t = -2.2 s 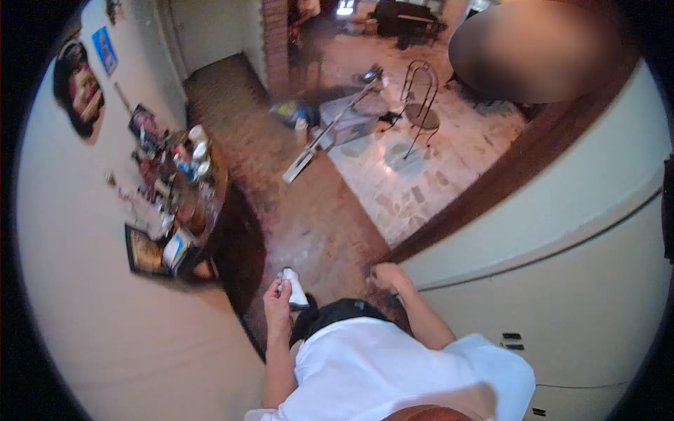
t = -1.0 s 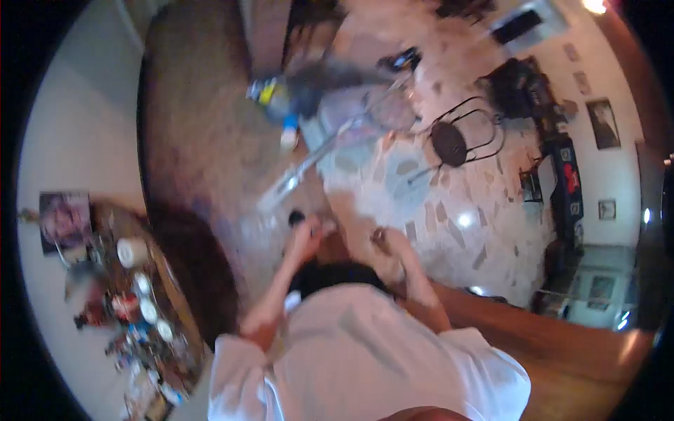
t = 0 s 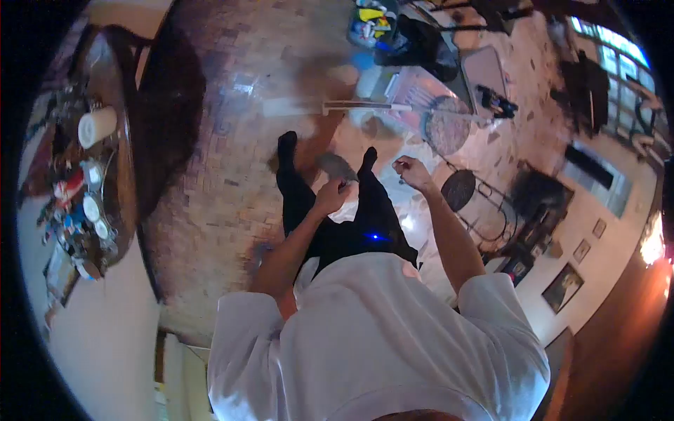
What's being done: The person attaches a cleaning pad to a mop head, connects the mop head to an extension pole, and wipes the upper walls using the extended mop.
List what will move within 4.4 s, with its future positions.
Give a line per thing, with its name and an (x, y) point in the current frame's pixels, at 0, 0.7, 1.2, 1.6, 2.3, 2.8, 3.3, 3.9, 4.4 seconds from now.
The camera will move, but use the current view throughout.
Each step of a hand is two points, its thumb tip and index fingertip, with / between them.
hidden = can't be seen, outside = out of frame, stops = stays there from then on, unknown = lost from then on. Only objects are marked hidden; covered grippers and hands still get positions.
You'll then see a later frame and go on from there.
long-handled flat mop: (379, 106) (374, 106) (385, 119) (428, 159) (504, 215) (483, 240) (474, 269) (470, 316) (469, 314)
gray microfiber mop pad: (337, 168) (375, 183) (385, 160) (393, 182) (495, 246) (522, 207) hidden hidden (485, 317)
left hand: (350, 187)/(344, 183) (374, 184)/(371, 187) (384, 183)/(381, 179) (385, 185)/(385, 178) (501, 278)/(509, 238) (533, 237)/(521, 200) (517, 262)/(516, 261) (490, 320)/(484, 316) (491, 322)/(486, 318)
right hand: (394, 165)/(396, 165) (383, 110)/(380, 99) (389, 128)/(390, 118) (439, 174)/(432, 163) (487, 225)/(484, 216) (466, 254)/(465, 243) (446, 273)/(448, 263) (466, 316)/(472, 315) (463, 306)/(465, 306)

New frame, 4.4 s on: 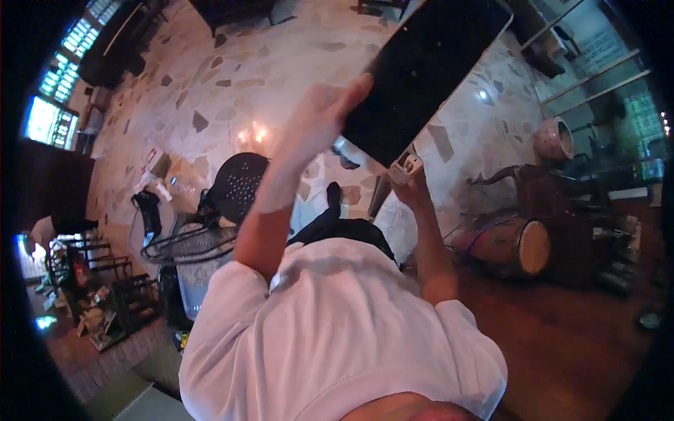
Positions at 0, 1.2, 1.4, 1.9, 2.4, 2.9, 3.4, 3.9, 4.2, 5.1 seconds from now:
long-handled flat mop: (390, 177) (432, 1) outside outside outside (392, 3) outside (409, 2) (411, 6) outside
gray microfiber mop pad: (345, 154) outside outside outside outside outside outside outside outside outside
left hand: (366, 80)/(364, 119) outside outside outside outside outside outside outside outside outside
right hand: (384, 172)/(385, 159) outside outside outside outside outside outside outside outside outside

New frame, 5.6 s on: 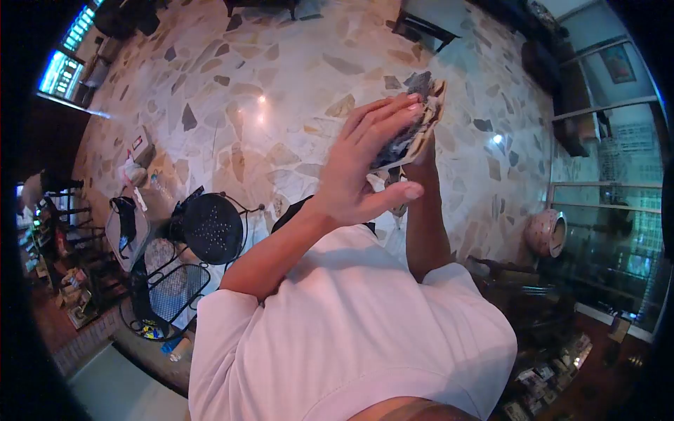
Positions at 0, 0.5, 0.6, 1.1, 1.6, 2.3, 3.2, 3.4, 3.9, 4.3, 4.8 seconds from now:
long-handled flat mop: (398, 179) (438, 160) (437, 167) (424, 197) (425, 188) (425, 192) (433, 190) (434, 187) (440, 171) (401, 118) (288, 3)
gray microfiber mop pad: (405, 132) (417, 124) (427, 126) (454, 151) (433, 130) (456, 144) (456, 141) (456, 138) (455, 122) (407, 72) outside
left hand: (413, 170)/(417, 113) (431, 183)/(455, 123) (433, 183)/(460, 132) (371, 142)/(376, 165) (344, 125)/(339, 112) (371, 133)/(373, 136) (362, 127)/(362, 117) (364, 119)/(365, 121) (367, 117)/(348, 108) (396, 114)/(391, 51) outside
right hand: (422, 115)/(394, 95) (478, 141)/(466, 104) (470, 133)/(474, 103) (529, 143)/(530, 129) (542, 141)/(546, 134) (547, 144)/(554, 140) (553, 151)/(552, 144) (550, 145)/(547, 137) (544, 125)/(538, 111) (480, 47)/(472, 41) outside

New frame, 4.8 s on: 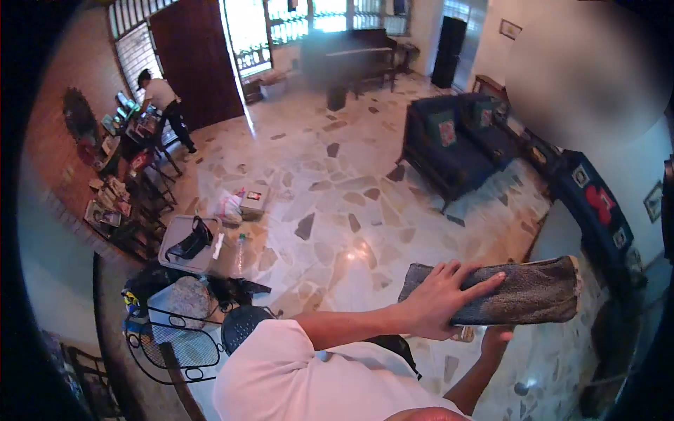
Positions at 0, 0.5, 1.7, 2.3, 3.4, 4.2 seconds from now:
long-handled flat mop: (465, 330) (441, 181) (376, 65) (339, 55) (376, 38) (418, 44)
gray microfiber mop pad: (500, 293) (451, 159) (382, 49) (337, 39) (389, 31) (423, 37)
left hand: (457, 327)/(502, 279) (430, 177)/(444, 136) (361, 80)/(360, 73) (337, 72)/(334, 70) (375, 46)/(377, 47) (412, 46)/(414, 48)
right hand: (502, 324)/(511, 304) (438, 171)/(439, 165) (375, 48)/(385, 48) (334, 37)/(340, 37) (385, 23)/(389, 24) (416, 43)/(418, 43)

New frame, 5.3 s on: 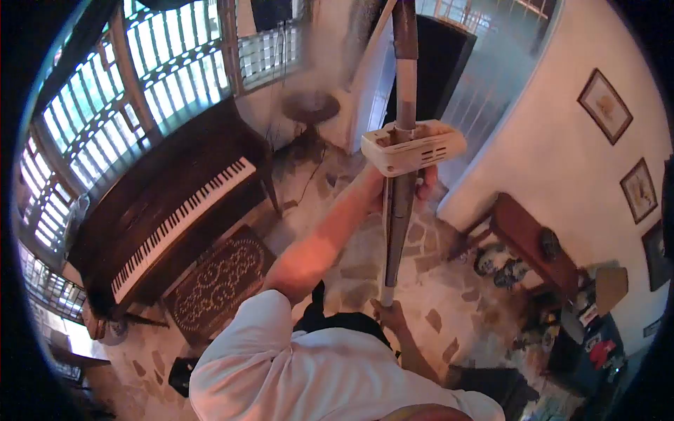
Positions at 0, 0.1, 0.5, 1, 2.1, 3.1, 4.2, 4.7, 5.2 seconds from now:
long-handled flat mop: (398, 221) (397, 191) (371, 86) (355, 56) (349, 34) (358, 39) (350, 40) stops
gray microfiber mop pad: (371, 26) (373, 22) hidden hidden outside outside hidden hidden hidden
left hand: (395, 150)/(433, 161) (396, 108)/(424, 116) (372, 45)/(358, 34) (336, 9)/(343, 12) outside outside outside outside outside
right hand: (371, 302)/(374, 307) (375, 270)/(375, 279) (374, 170)/(378, 172) (376, 128)/(377, 132) (358, 92)/(359, 97) (364, 94)/(366, 97) (362, 106)/(363, 108) (363, 105)/(365, 105) (361, 110)/(365, 108)

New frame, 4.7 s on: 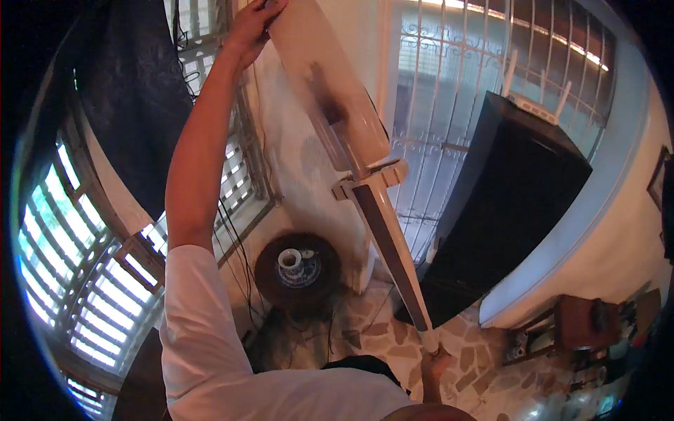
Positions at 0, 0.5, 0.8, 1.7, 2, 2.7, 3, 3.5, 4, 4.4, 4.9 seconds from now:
long-handled flat mop: (398, 268) (408, 262) (406, 226) (311, 92) (297, 77) (318, 72) (316, 52) (328, 59) (310, 27) (307, 32) (321, 81)
left hand: outside outside outside (294, 29)/(291, 31) (283, 12)/(280, 13) (327, 68)/(295, 53) (326, 37)/(292, 25) (337, 52)/(305, 30) (325, 75)/(302, 50) (332, 78)/(308, 56) (344, 150)/(320, 124)
right hand: (431, 350)/(433, 348) (420, 343)/(425, 337) (420, 316)/(426, 312) (354, 270)/(363, 271) (346, 254)/(353, 259) (361, 246)/(371, 246) (354, 234)/(362, 236) (340, 241)/(345, 239) (323, 191)/(326, 200) (349, 189)/(357, 195) (359, 246)/(364, 249)

